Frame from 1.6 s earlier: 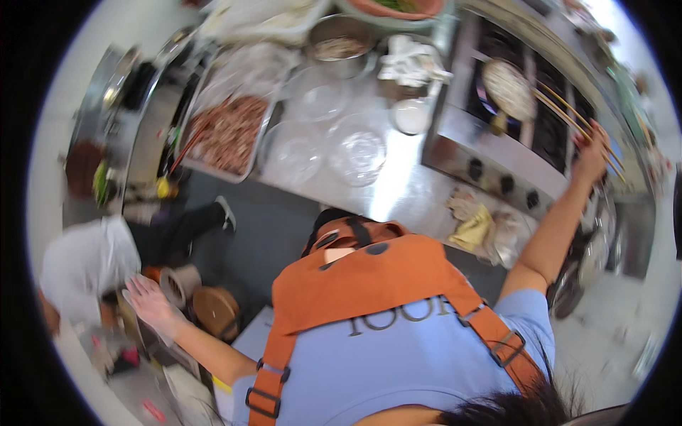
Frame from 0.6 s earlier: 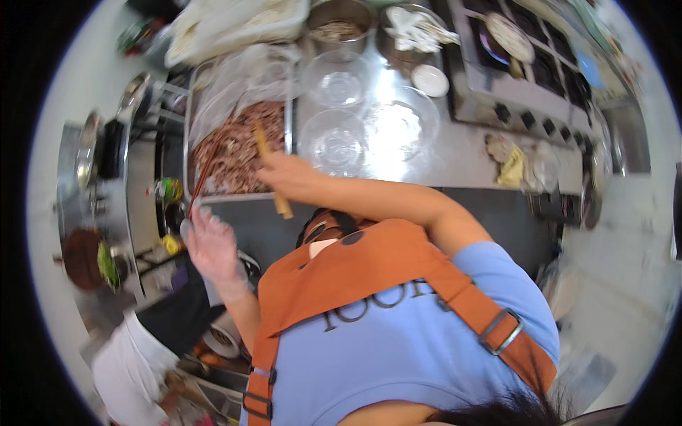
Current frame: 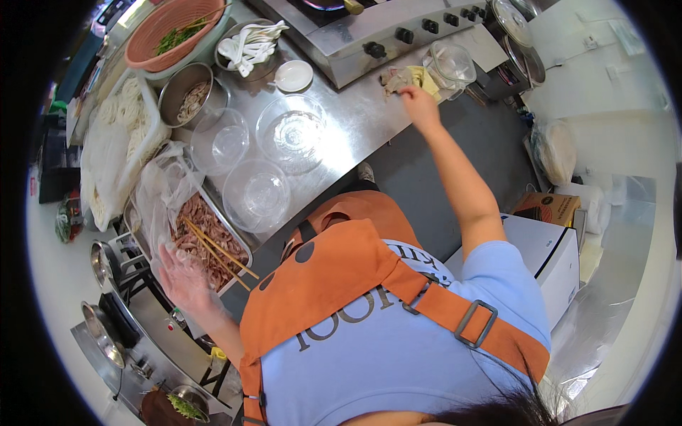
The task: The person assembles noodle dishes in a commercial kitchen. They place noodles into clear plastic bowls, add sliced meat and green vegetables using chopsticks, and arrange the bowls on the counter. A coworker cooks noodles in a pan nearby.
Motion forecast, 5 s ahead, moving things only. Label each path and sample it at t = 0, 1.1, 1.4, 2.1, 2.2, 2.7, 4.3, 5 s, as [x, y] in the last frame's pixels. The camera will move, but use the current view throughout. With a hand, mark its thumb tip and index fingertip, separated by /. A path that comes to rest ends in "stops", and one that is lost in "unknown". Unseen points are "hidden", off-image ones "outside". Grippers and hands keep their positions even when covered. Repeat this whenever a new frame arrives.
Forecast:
gray-brown cloth: [396, 81] [396, 95] [392, 94] [346, 100] [344, 102] [353, 88] [345, 20] [345, 23]
left hand: [163, 269]/[164, 243] [313, 107]/[319, 110] [367, 85]/[350, 82] [351, 94]/[339, 95] [343, 95]/[330, 97] [354, 81]/[341, 82] [344, 4]/[352, 15] [339, 11]/[341, 24]
right hand: [400, 95]/[397, 92] [401, 86]/[396, 86] [391, 83]/[383, 89] [378, 66]/[386, 61] [375, 66]/[386, 60] [371, 66]/[371, 80] [361, 14]/[359, 9] [338, 6]/[336, 22]

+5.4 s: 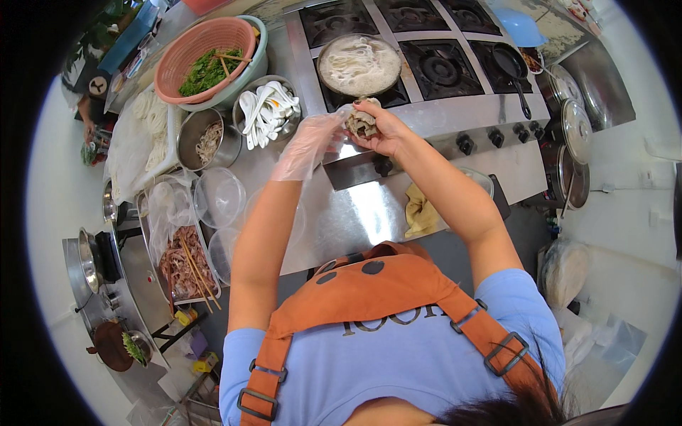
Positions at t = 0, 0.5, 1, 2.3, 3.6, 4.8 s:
gray-brown cloth: [361, 120] [363, 117] [371, 120] [327, 244] [357, 231] [337, 208]
small pot with handle: [359, 66] [359, 66] [361, 70] [288, 206] [312, 197] [285, 191]
cooked noodle portion: [359, 65] [359, 65] [361, 69] [285, 207] [291, 205] [277, 216]
left hand: [347, 114]/[346, 129] [355, 110]/[360, 120] [366, 113]/[370, 121] [312, 259]/[320, 255] [339, 246]/[352, 242] [329, 238]/[339, 233]
right hand: [357, 102]/[349, 110] [358, 105]/[353, 117] [367, 110]/[364, 121] [313, 252]/[314, 254] [339, 240]/[344, 245] [322, 239]/[341, 225]

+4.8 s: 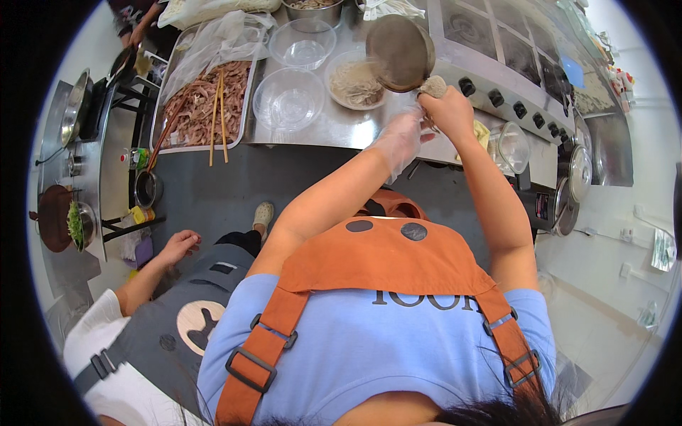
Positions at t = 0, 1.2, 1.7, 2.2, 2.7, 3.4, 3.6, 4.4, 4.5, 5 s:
gray-brown cloth: [433, 92] [477, 100] [529, 86] [535, 94] [459, 118] stops
small pot with handle: [401, 53] [472, 46] [532, 49] stops
left hand: [424, 106]/[433, 108] [381, 97]/[387, 95] [273, 100]/[277, 102] [306, 68]/[307, 75] [316, 71]/[314, 77] [299, 104]/[302, 108] [291, 110]/[294, 113] [218, 123]/[216, 128] [213, 131]/[200, 139] [205, 131]/[198, 137]
right hand: [424, 100]/[436, 103] [488, 88]/[479, 91] [538, 77]/[531, 81] [548, 94]/[531, 96] [504, 120]/[505, 120] [511, 124]/[510, 124] [513, 122]/[512, 123] [413, 122]/[405, 122] [358, 109]/[350, 109] [319, 95]/[314, 89]

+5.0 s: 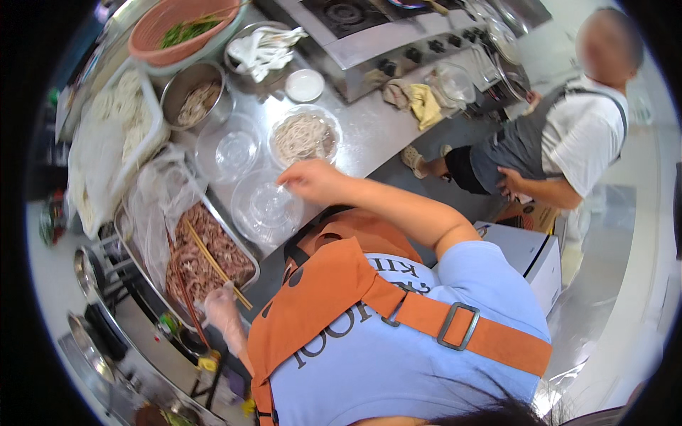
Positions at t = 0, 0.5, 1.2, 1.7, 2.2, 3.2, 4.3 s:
pair of long bamboo chopsticks: [218, 265] [218, 265] [215, 256] [181, 134] [154, 80] [165, 11] [523, 2]
thin translucent plastic sheet: [96, 165] [96, 165] [96, 165] [96, 165] [96, 171] [71, 190] [94, 174]
bundle of white noodles: hidden hidden hidden [130, 125] [130, 125] [75, 92] hidden
left hand: [224, 283]/[222, 291] [271, 172]/[280, 143] [242, 281]/[234, 284] [120, 224]/[107, 216] [77, 174]/[78, 181] [109, 137]/[76, 134] [143, 148]/[135, 151]
right hand: [295, 189]/[284, 186] [456, 142]/[437, 139] [256, 255]/[241, 260] [158, 155]/[163, 162] [139, 81]/[140, 88] [158, 5]/[144, 15] outside

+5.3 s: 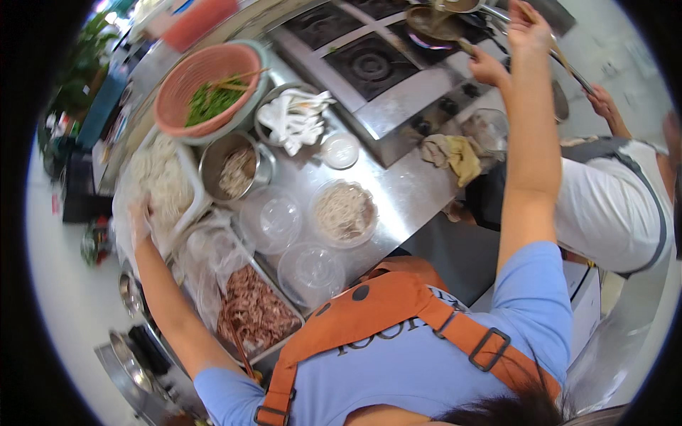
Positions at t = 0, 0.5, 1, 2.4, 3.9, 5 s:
pair of long bamboo chopsticks: [538, 26] [497, 31] [485, 51] [456, 59] [186, 171] [223, 150]
thin translucent plastic sheet: [132, 218] [138, 224] [137, 223] [136, 225] [115, 260] [115, 260]
bundle of white noodles: hidden [441, 3] [437, 20] [429, 23] stops
left hand: [150, 202]/[149, 200] [173, 205]/[174, 210] [176, 205]/[176, 210] [185, 206]/[168, 200] [158, 202]/[149, 198] [150, 203]/[151, 197]
right hand: [529, 9]/[526, 6] [506, 28]/[497, 23] [489, 42]/[483, 38] [491, 58]/[473, 50] [174, 167]/[175, 172] [225, 136]/[220, 143]

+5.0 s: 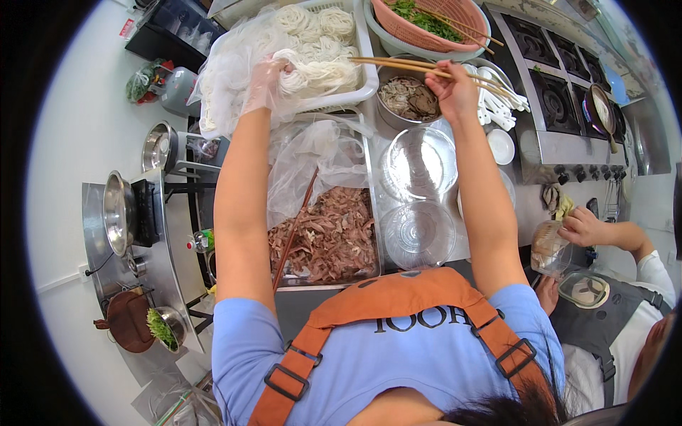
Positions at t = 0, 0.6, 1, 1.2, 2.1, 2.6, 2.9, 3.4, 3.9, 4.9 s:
pair of long bamboo chopsticks: [434, 71] [415, 66] [396, 56] [429, 63] [383, 71] [413, 37] [383, 44] [402, 42] [366, 39] [380, 36]
bundle of white noodles: [314, 72] [332, 70] [320, 66] [316, 51] [274, 53] [235, 10] [269, 7] [295, 102] [287, 70] [294, 23]
left hand: [287, 59]/[290, 55] [312, 79]/[307, 83] [318, 49]/[305, 48] [309, 27]/[296, 28] [177, 22]/[182, 21] outside outside [262, 124]/[253, 116] [296, 57]/[283, 60] [306, 12]/[301, 15]
right hand: [446, 62]/[436, 63] [417, 51]/[407, 54] [419, 50]/[407, 50] [433, 48]/[418, 49] [371, 68]/[372, 66] [402, 35]/[395, 42] [365, 45]/[362, 45] [386, 40]/[382, 42] [339, 35]/[333, 42] [372, 22]/[368, 34]

